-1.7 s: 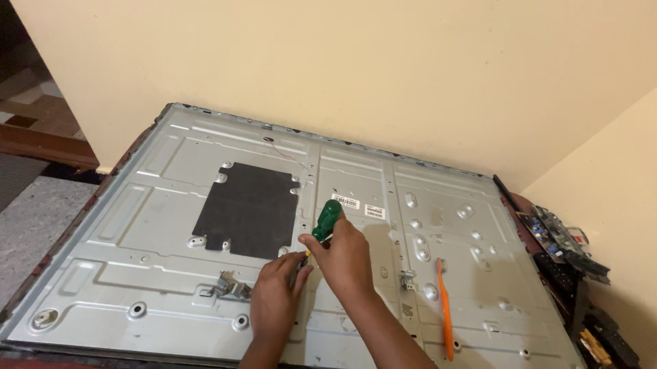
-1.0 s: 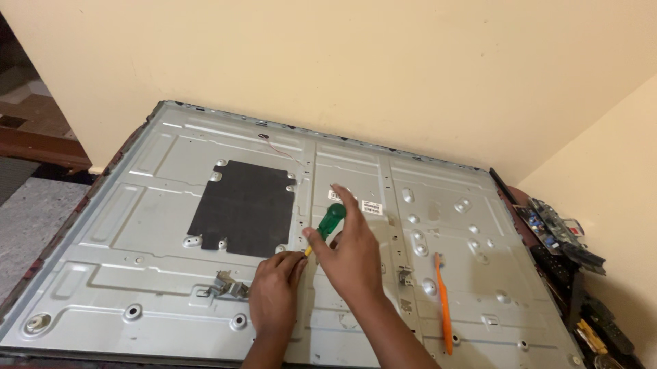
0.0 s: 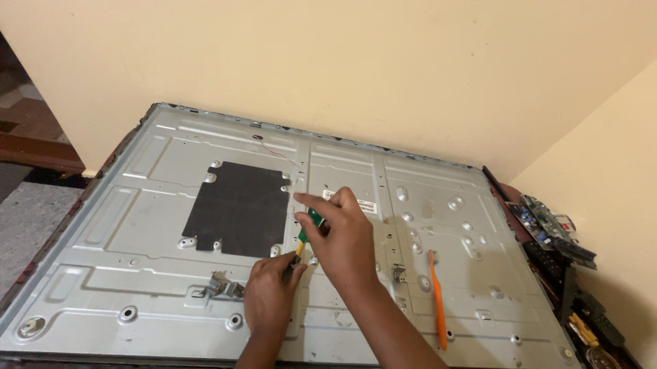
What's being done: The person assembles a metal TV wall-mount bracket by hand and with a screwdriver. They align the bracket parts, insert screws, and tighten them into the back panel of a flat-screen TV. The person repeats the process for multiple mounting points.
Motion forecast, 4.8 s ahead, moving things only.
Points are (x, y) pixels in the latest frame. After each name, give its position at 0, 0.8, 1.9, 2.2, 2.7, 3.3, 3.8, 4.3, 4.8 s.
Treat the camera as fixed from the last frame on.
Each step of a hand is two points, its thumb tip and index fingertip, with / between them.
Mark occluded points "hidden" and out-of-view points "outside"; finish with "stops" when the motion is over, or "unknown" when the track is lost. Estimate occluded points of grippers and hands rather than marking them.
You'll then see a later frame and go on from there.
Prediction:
green-handled screwdriver with yellow shaft: (306, 232) (306, 229) (307, 233) (305, 232) (304, 231) (300, 232) (328, 232) (435, 285) (396, 311)
left hand: (304, 268)/(291, 257) (307, 269)/(290, 255) (304, 271)/(292, 253) (302, 271)/(291, 254) (303, 272)/(291, 254) (303, 271)/(289, 254) (303, 273)/(289, 251) (296, 283)/(284, 244) (218, 301)/(210, 270)
right hand: (299, 217)/(301, 195) (315, 211)/(303, 188) (307, 219)/(304, 198) (311, 220)/(303, 197) (308, 218)/(301, 196) (295, 216)/(296, 198) (319, 223)/(335, 200) (470, 280)/(457, 280) (399, 335)/(399, 328)

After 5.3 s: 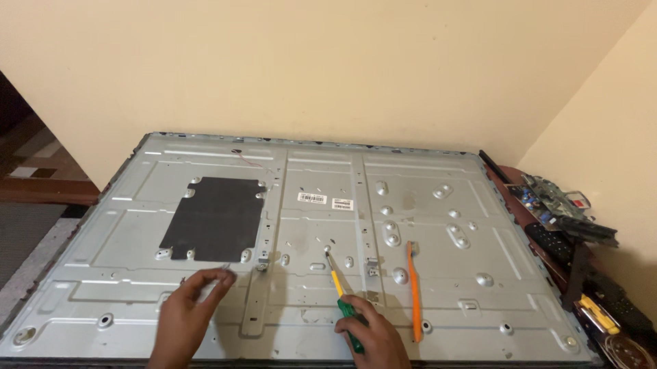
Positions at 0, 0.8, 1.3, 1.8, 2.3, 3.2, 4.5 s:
small metal mounting bracket: (225, 271) (315, 292) (313, 293) (314, 295) (314, 294) (311, 301) (321, 302)
left hand: (227, 284)/(221, 276) (317, 306)/(312, 280) (317, 308)/(312, 281) (318, 308)/(311, 279) (318, 308)/(312, 279) (313, 311)/(317, 287) (318, 314)/(318, 293)
right hand: (344, 337)/(343, 331) (448, 301)/(445, 290) (654, 366)/outside (636, 357)/(654, 364) (635, 356)/(648, 361) (328, 308)/(324, 304) (339, 308)/(336, 302)

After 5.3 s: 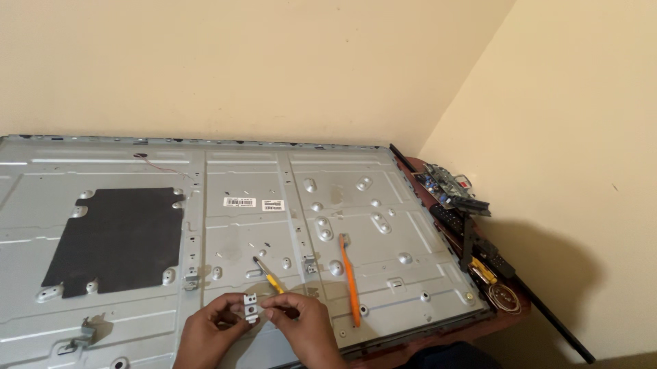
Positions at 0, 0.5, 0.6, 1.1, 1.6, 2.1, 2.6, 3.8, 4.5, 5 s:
left hand: (248, 323)/(247, 300) (248, 323)/(248, 299) (250, 323)/(248, 301) (254, 324)/(250, 302) (256, 324)/(253, 302) (256, 324)/(254, 302) (244, 326)/(244, 303) (241, 328)/(236, 311) (253, 326)/(251, 301) (251, 323)/(249, 300)
right hand: (268, 312)/(267, 306) (267, 313)/(265, 307) (267, 315)/(264, 306) (276, 322)/(275, 310) (281, 318)/(279, 308) (284, 305)/(280, 299) (530, 279)/(533, 272) (506, 301)/(514, 303) (327, 289)/(324, 280) (288, 306)/(284, 300)

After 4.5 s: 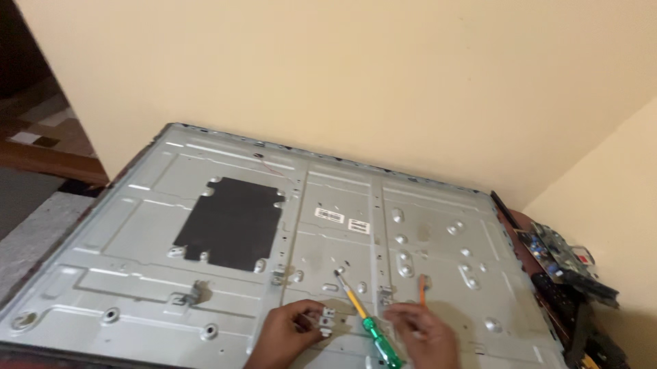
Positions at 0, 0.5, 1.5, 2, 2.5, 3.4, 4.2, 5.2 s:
left hand: (321, 334)/(323, 309) (320, 330)/(322, 307) (320, 334)/(321, 313) (315, 325)/(319, 307) (315, 326)/(320, 309) (313, 322)/(318, 304) (317, 316)/(323, 308) (323, 327)/(322, 302)
right hand: (396, 321)/(395, 310) (353, 325)/(350, 317) (337, 325)/(336, 325) (335, 320)/(333, 319) (330, 320)/(334, 323) (328, 317)/(328, 321) (331, 320)/(338, 310) (346, 317)/(339, 309)

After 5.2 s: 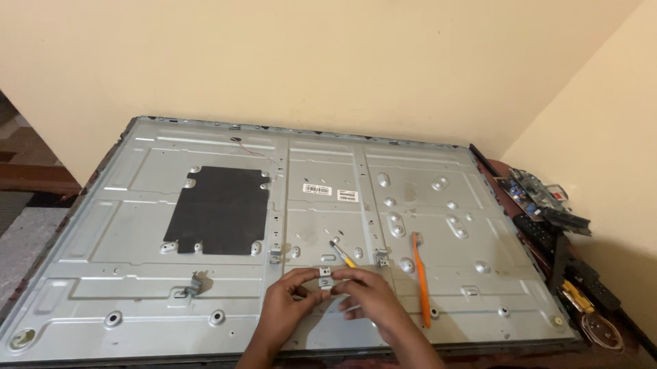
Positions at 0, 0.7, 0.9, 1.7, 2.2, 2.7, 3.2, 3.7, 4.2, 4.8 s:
green-handled screwdriver with yellow shaft: (349, 263) (367, 279) (381, 263) (435, 127) (400, 135) (383, 139) (378, 141) (369, 142) (367, 140) (367, 136)
small metal mounting bracket: (325, 279) (318, 278) (315, 269) (353, 159) (349, 160) stops
left hand: (325, 296)/(321, 274) (321, 295)/(315, 269) (318, 284)/(314, 259) (356, 165)/(349, 150) (352, 167)/(347, 151) stops
right hand: (345, 284)/(338, 278) (384, 297)/(382, 280) (402, 282)/(397, 273) (453, 128)/(450, 123) (392, 133)/(416, 129) (375, 144)/(389, 137) (372, 147)/(381, 139) (363, 146)/(371, 141) (360, 143)/(369, 137) (357, 142)/(364, 135)

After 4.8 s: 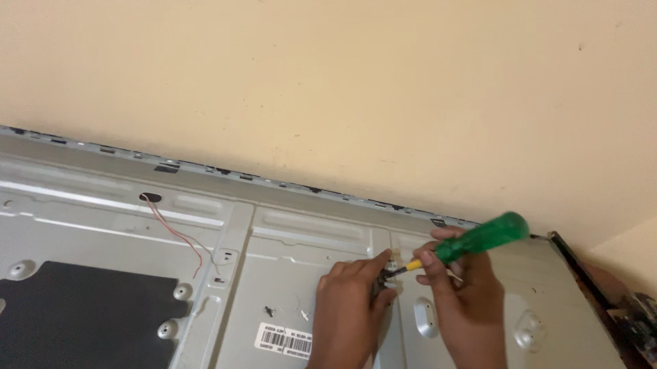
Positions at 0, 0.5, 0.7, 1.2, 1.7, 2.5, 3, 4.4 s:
green-handled screwdriver with yellow shaft: (454, 248) (445, 236) (447, 238) (443, 234) (442, 232) (440, 229) (435, 226) (430, 233)
left hand: (394, 295)/(387, 247) (392, 292)/(388, 253) (393, 293)/(389, 251) (390, 292)/(390, 248) (388, 289)/(391, 248) (384, 283)/(393, 250) stops
right hand: (426, 250)/(438, 232) (417, 248)/(415, 234) (418, 248)/(414, 241) (410, 250)/(413, 238) (405, 251)/(416, 232) (403, 245)/(421, 239) (418, 246)/(410, 228) (405, 247)/(411, 241)

